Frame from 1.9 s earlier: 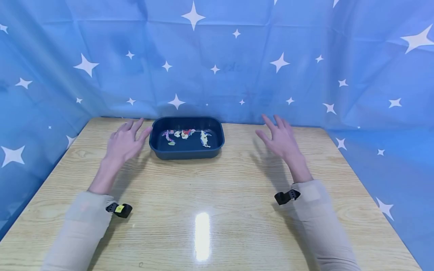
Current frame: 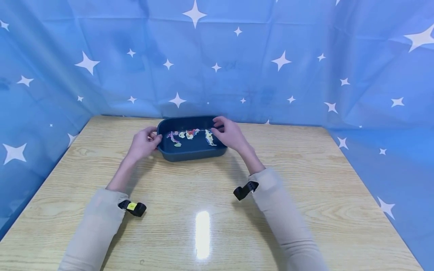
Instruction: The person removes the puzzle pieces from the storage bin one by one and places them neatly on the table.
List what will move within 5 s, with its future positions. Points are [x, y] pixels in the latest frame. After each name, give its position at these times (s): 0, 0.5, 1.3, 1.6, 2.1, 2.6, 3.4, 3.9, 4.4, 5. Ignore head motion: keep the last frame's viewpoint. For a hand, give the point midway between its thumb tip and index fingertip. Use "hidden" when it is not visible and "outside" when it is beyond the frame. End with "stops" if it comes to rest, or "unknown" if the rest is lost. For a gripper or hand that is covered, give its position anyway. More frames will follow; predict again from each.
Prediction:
dark blue storage bin: [193, 139] [202, 141] stops
large white and blue puzzle piece: [210, 138] [210, 138] [214, 139] [212, 136] [215, 128] [229, 122] [244, 134] stops
left hand: [165, 133] [173, 136] stops
right hand: [217, 125] [219, 136] [224, 143] [220, 139] [221, 128] [236, 123] [254, 137] [256, 136] [257, 136] [250, 122]

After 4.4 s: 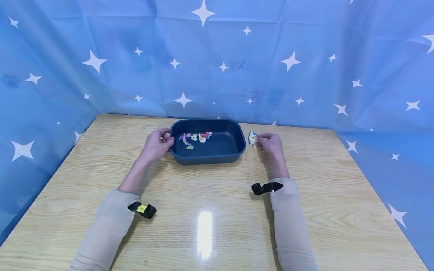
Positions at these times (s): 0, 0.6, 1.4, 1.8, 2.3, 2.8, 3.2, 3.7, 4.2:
dark blue storage bin: [207, 141] [209, 143] [214, 146] stops
small cream puzzle piece: [202, 139] [202, 139] [202, 139] [202, 139] [211, 143] [209, 145] [209, 136] [212, 129] [228, 120]
left hand: [179, 135] [180, 135] [185, 138] stops
right hand: [263, 137] [257, 123] [223, 131] [215, 135] [215, 144] [215, 148] [215, 138] [218, 130] [234, 122]

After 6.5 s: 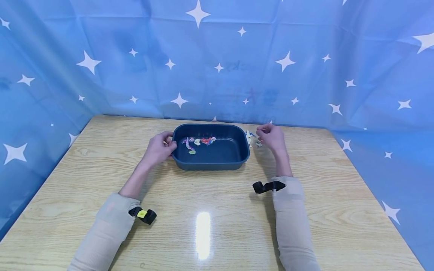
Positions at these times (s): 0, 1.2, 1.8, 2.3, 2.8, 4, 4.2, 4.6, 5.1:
tiny pink puzzle piece: [214, 139] [214, 139] [214, 139] [214, 141] [215, 143] [228, 132] [236, 130] [252, 132] [264, 145]
right hand: [263, 131] [226, 133] [223, 135] [219, 140] [222, 144] [233, 132] [242, 129] [259, 132] [271, 143]

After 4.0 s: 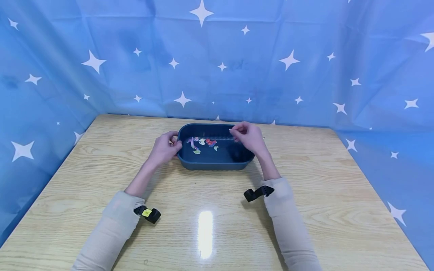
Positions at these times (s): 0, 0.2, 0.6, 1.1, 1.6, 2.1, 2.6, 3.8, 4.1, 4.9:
tiny pink puzzle piece: [231, 131] [239, 129] [255, 131] [268, 144] [269, 144] hidden hidden hidden hidden hidden
tiny pale green puzzle piece: [216, 148] [216, 148] [216, 148] [216, 148] [216, 148] [216, 148] [216, 148] [216, 148] [215, 147] [220, 138]
right hand: [236, 131] [245, 128] [262, 131] [274, 142] [276, 142] [273, 134] [255, 128] [221, 148] [220, 147] [224, 137]

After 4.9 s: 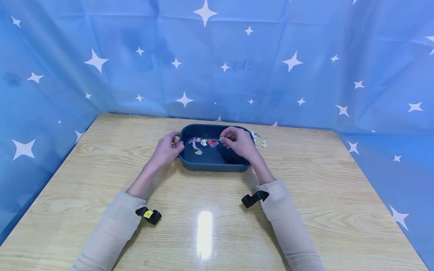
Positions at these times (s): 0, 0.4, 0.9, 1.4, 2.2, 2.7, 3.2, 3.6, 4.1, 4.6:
tiny pale green puzzle piece: [222, 139] [234, 136] [253, 133] [274, 141] stops
right hand: [226, 138] [240, 135] [262, 133] [281, 140] [283, 143] [283, 138] [271, 131] [256, 130] [230, 138] [209, 147]

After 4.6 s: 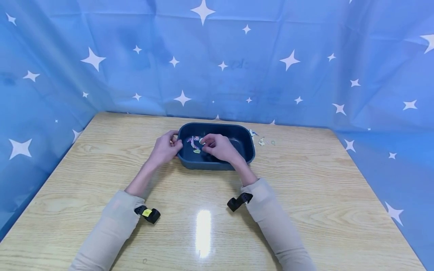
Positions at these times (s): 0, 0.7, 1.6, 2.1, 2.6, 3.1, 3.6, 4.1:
small yellow-green puzzle piece: [197, 151] [197, 152] [202, 141] [222, 135] [248, 131] [273, 136] [278, 145] [281, 144]
right hand: [207, 145] [202, 152] [208, 140] [228, 136] [256, 131] [281, 137] [288, 145] [290, 144]

